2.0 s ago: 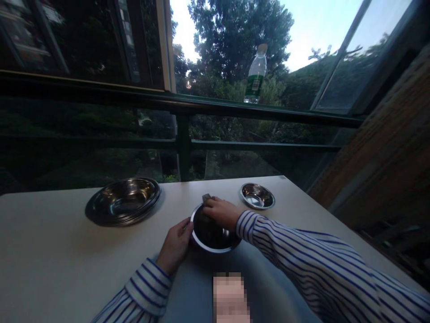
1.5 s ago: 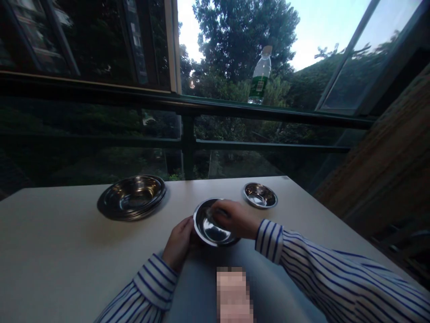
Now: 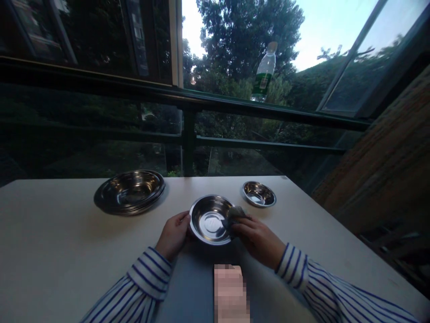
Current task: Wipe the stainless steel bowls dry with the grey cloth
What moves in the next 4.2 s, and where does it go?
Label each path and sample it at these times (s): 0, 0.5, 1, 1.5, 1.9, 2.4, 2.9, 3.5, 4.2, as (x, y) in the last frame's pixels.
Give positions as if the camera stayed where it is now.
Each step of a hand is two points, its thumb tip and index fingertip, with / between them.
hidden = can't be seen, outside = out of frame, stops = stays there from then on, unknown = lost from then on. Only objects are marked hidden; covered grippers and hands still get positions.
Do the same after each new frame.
grey cloth: (234, 220) (240, 212) (235, 198) (208, 196) (198, 198) (198, 198) (203, 189) (196, 204) (192, 220)
left hand: (196, 215)/(200, 212) (195, 214)/(199, 211) (196, 214)/(201, 211) (196, 213)/(202, 210) (196, 214)/(201, 211) (196, 213)/(200, 208) (197, 214)/(201, 208) (195, 213)/(203, 216) (187, 212)/(199, 208)
right hand: (240, 234)/(229, 233) (242, 233)/(231, 228) (235, 208)/(228, 207) (212, 204)/(204, 205) (205, 207)/(197, 208) (201, 207)/(194, 208) (201, 196)/(199, 197) (196, 212)/(193, 211) (201, 234)/(194, 232)

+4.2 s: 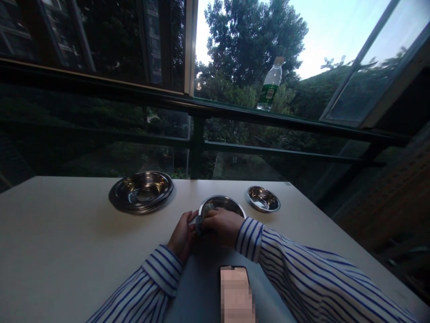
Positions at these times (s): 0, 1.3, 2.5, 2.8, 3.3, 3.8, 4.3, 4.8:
medium stainless steel bowl: (222, 215) (220, 220) (224, 218) (224, 218) (225, 218) (223, 206) (229, 200) (234, 201)
grey cloth: (199, 222) (256, 222) (272, 253) stops
left hand: (194, 214)/(205, 210) (191, 212)/(200, 214) (202, 218)/(205, 215) (200, 219)/(203, 217) (211, 224)/(214, 220) unknown
right hand: (207, 236)/(200, 233) (259, 218)/(254, 210) (288, 253)/(282, 257) (297, 238)/(287, 232) (239, 211)/(239, 212) (240, 207)/(239, 210) (241, 205)/(241, 209) (281, 192)/(278, 195)

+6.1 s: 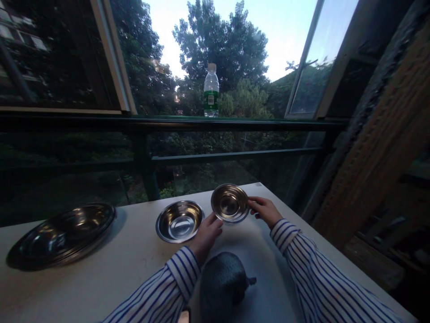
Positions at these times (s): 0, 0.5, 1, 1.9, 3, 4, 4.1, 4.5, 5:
medium stainless steel bowl: (180, 222) (180, 222) (180, 222) (180, 222) (179, 227) (184, 220) (188, 216) (215, 210) (226, 210)
small stainless steel bowl: (230, 203) (215, 200) (189, 201) (187, 219) (185, 222) (188, 217) (192, 213) (217, 208) (226, 208)
left hand: (224, 222)/(227, 210) (201, 214)/(206, 210) (165, 214)/(172, 202) unknown
right hand: (245, 200)/(245, 200) (234, 200)/(232, 200) (209, 197)/(208, 197) (198, 214)/(200, 212) (202, 212)/(204, 209) (206, 203)/(207, 203) (211, 201)/(211, 202) (233, 197)/(234, 198) unknown

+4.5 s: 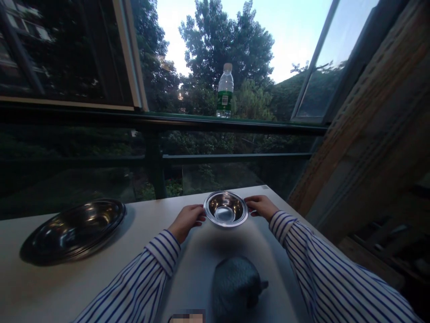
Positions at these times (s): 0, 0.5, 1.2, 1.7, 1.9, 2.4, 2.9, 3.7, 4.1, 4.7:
medium stainless steel bowl: (226, 212) (237, 212) stops
small stainless steel bowl: (226, 209) (236, 210) stops
stainless steel bowl: (76, 229) (76, 229) (76, 229) (76, 229) (76, 229) (76, 229) (76, 229) (76, 229) (88, 230) (86, 230)
grey cloth: (236, 286) (236, 286) (234, 284) (215, 243) (210, 251) (209, 258) (199, 266) hidden hidden hidden
left hand: (207, 211)/(212, 212) (219, 211)/(223, 212) (225, 274)/(223, 256) (217, 260)/(214, 231) (203, 267)/(204, 243) (168, 274)/(172, 276) (122, 293)/(129, 291) (49, 231)/(59, 233) (49, 236)/(63, 235) (46, 234)/(61, 234)

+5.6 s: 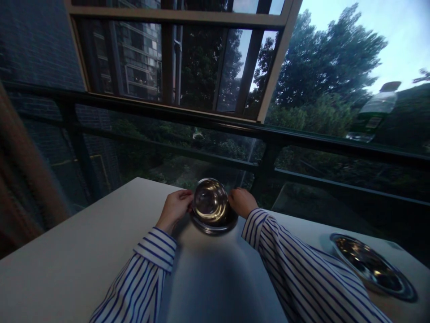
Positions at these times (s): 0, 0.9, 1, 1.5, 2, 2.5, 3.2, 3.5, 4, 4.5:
stainless steel bowl: (210, 201) (262, 209) (273, 221) (287, 255) (295, 262) (359, 292) stops
grey cloth: hidden (343, 300) (343, 300) (343, 300) (342, 306) (378, 285) (331, 259) (326, 264) (332, 261) (316, 247)
left hand: (195, 195)/(195, 193) (230, 208)/(230, 207) (240, 219)/(240, 218) (254, 255)/(254, 255) (264, 267)/(264, 267) (332, 261)/(297, 231) (313, 229)/(304, 230) (316, 235)/(305, 235) (322, 242)/(304, 226) (304, 225)/(297, 220)
right hand: (227, 199)/(229, 195) (284, 202)/(272, 206) (294, 213)/(282, 216) (338, 266)/(321, 249) outside/(327, 284) (372, 264)/(348, 264) (341, 256)/(323, 228) (331, 265)/(315, 235) (339, 251)/(323, 237) (326, 273)/(311, 264)

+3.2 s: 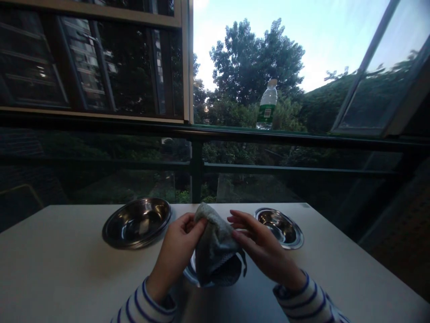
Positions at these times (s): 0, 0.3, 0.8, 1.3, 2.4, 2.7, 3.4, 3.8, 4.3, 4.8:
stainless steel bowl: (212, 272) (212, 272) (212, 272) (212, 272) (207, 255) (204, 247) (208, 243) (208, 246) stops
grey cloth: (215, 244) (213, 249) (218, 245) (209, 236) (228, 223) (215, 232) (204, 262) (211, 261) (207, 265) (202, 267)
left hand: (211, 219)/(210, 221) (211, 224)/(209, 225) (214, 229)/(211, 217) (204, 217)/(208, 213) (188, 251)/(190, 248) (189, 251)/(185, 236) (192, 250)/(193, 232) (190, 247)/(192, 231) stops
right hand: (232, 237)/(228, 214) (230, 246)/(220, 222) (234, 231)/(228, 222) (222, 255)/(213, 252) (238, 236)/(227, 218) (231, 247)/(218, 233) (215, 292)/(198, 263) (217, 286)/(205, 264) (217, 295)/(200, 268) (220, 300)/(200, 270)

